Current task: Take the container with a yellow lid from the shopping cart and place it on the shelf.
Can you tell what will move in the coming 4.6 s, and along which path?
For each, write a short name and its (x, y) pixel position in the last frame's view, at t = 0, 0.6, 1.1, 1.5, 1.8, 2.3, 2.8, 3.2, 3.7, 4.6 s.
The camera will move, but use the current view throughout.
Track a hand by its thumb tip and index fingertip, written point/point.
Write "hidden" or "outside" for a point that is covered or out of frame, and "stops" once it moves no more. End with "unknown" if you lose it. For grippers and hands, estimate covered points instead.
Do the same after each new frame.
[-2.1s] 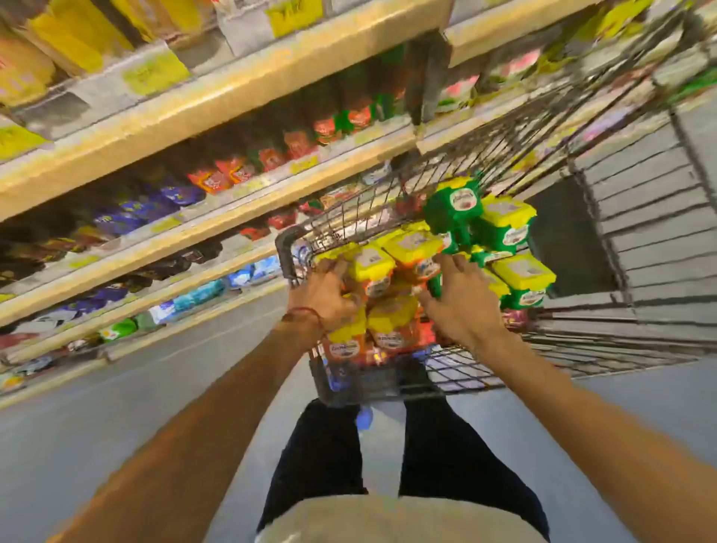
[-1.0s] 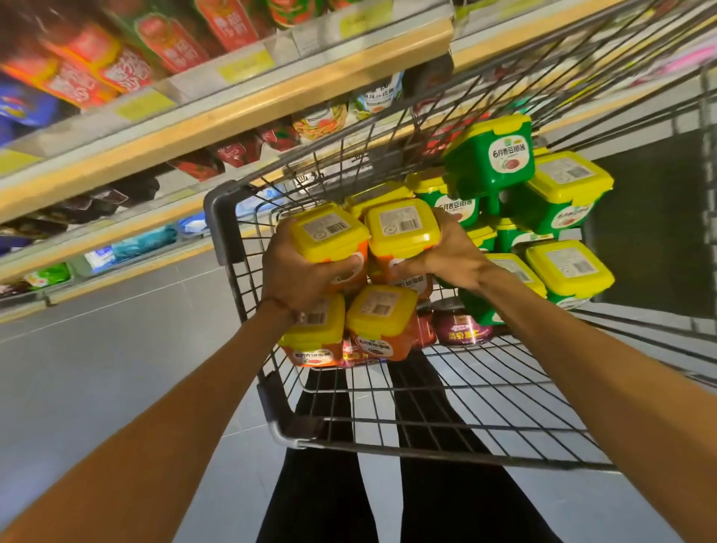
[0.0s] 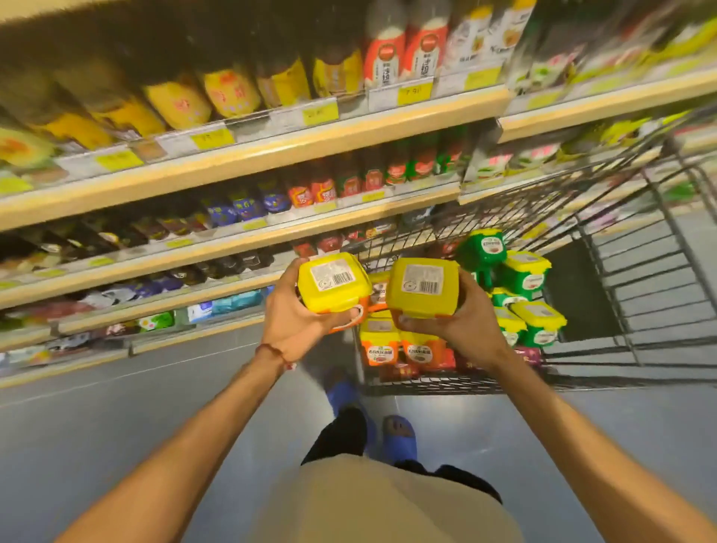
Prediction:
orange tub with yellow lid: (335, 288) outside outside outside outside outside hidden outside outside outside
orange tub with yellow lid: (422, 291) (109, 400) outside outside outside outside hidden outside outside outside
left hand: (357, 315)/(323, 269) outside outside outside outside unknown
right hand: (405, 326)/(432, 274) (129, 449)/(123, 363) outside outside outside outside outside outside outside outside

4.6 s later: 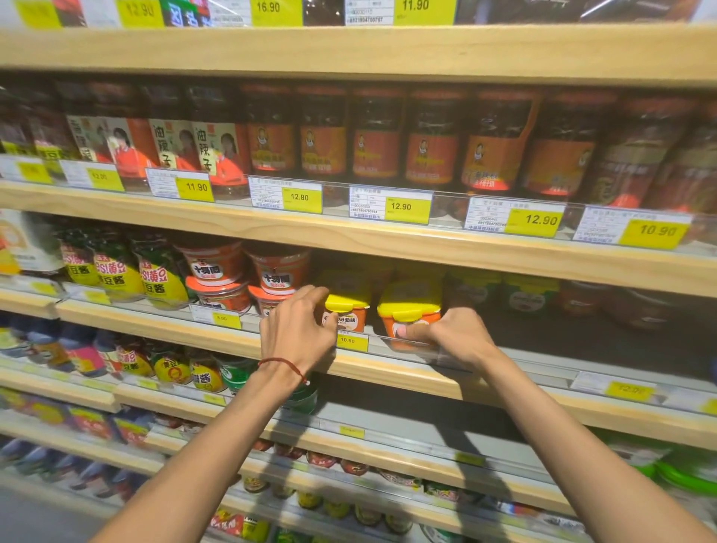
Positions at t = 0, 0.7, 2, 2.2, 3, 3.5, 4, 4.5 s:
left hand: (333, 310)/(327, 288) (346, 330)/(346, 318) outside outside outside unknown
right hand: (399, 326)/(426, 341) (393, 324)/(432, 344) outside outside unknown

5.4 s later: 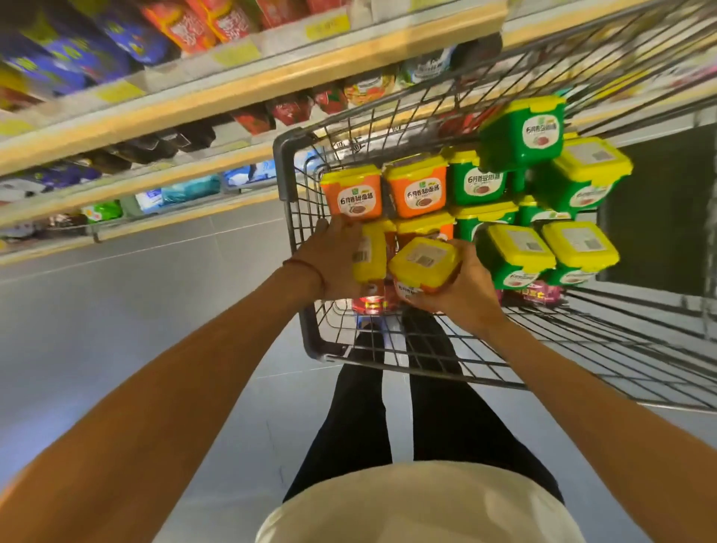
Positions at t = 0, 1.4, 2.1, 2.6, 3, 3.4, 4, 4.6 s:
orange tub with yellow lid: (367, 259) outside outside outside outside hidden hidden hidden
orange tub with yellow lid: (423, 270) outside outside outside outside hidden hidden hidden
left hand: (376, 292)/(361, 229) outside outside outside outside unknown
right hand: (402, 297)/(442, 243) outside outside outside outside unknown

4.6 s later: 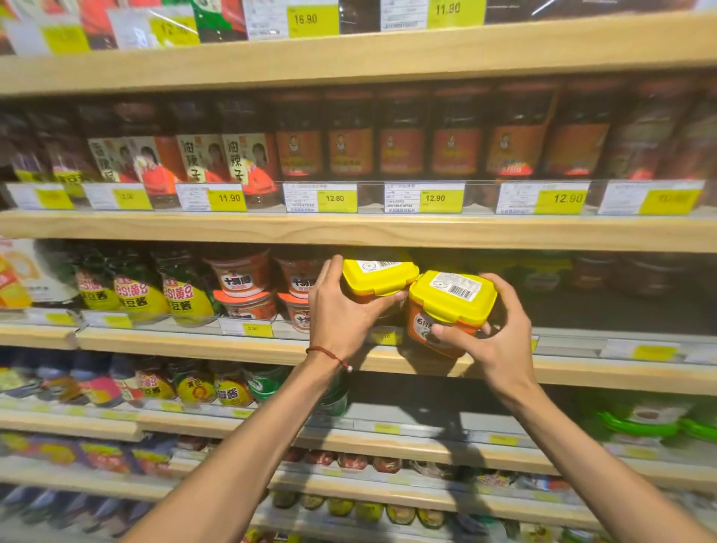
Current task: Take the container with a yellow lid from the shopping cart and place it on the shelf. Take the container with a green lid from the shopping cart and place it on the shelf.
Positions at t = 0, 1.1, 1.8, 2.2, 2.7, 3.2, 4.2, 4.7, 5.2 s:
orange tub with yellow lid: (378, 284) (377, 270) (373, 268) (373, 268) (373, 268) (373, 268) (373, 268) hidden hidden
orange tub with yellow lid: (449, 310) (475, 313) (474, 313) (465, 298) (448, 280) (435, 273) (432, 267) hidden hidden
left hand: (405, 294)/(354, 262) (382, 273)/(349, 271) (389, 286)/(339, 270) (447, 324)/(447, 297) (439, 292)/(430, 271) (416, 280)/(406, 282) (524, 442)/(515, 402) outside outside
right hand: (436, 334)/(474, 281) (467, 336)/(503, 278) (466, 337)/(502, 281) (463, 322)/(484, 284) (456, 289)/(462, 283) (445, 281)/(455, 278) (557, 461)/(580, 431) outside outside

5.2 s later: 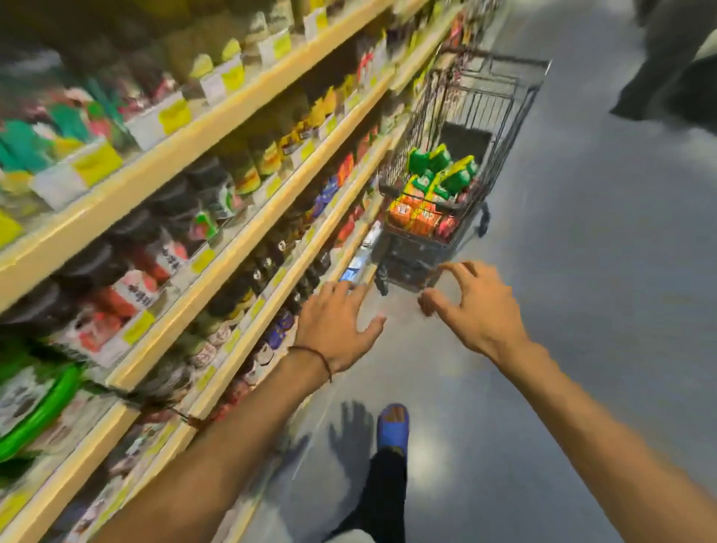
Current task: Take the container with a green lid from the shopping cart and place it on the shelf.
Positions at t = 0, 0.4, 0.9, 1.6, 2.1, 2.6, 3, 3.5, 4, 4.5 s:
green tub with yellow lid: (454, 179) (454, 179) (454, 179) (454, 179) (454, 179) (457, 174) (453, 181) (452, 178) (447, 174) (458, 151)
green tub with yellow lid: (466, 168) (466, 168) (466, 168) (466, 168) (466, 168) (464, 168) (461, 170) (459, 172) (459, 160) (467, 133)
left hand: (383, 314)/(364, 286) (450, 194)/(435, 184) (488, 147)/(471, 150) (469, 134)/(451, 137) (470, 169)/(450, 181) (469, 164)/(448, 179) (465, 176)/(442, 186) (462, 166)/(444, 188) (458, 170)/(442, 174) (473, 147)/(451, 154)
right hand: (426, 289)/(442, 268) (473, 188)/(485, 181) (507, 140)/(510, 141) (491, 125)/(487, 123) (481, 155)/(476, 151) (475, 166)/(469, 162) (467, 170)/(460, 169) (465, 173)/(456, 171) (461, 159)/(455, 163) (480, 128)/(463, 135)

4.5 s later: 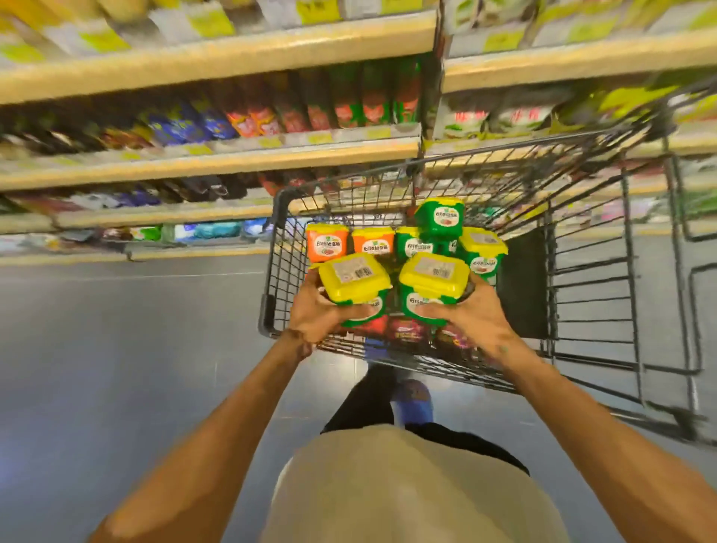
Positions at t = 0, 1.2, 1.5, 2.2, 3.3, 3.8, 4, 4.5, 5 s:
green tub with yellow lid: (355, 288) outside outside outside outside outside outside outside outside
green tub with yellow lid: (432, 287) outside outside outside outside outside outside outside outside
left hand: (368, 314)/(341, 277) outside outside outside outside outside outside outside outside
right hand: (417, 313)/(434, 281) outside outside outside outside outside outside outside outside

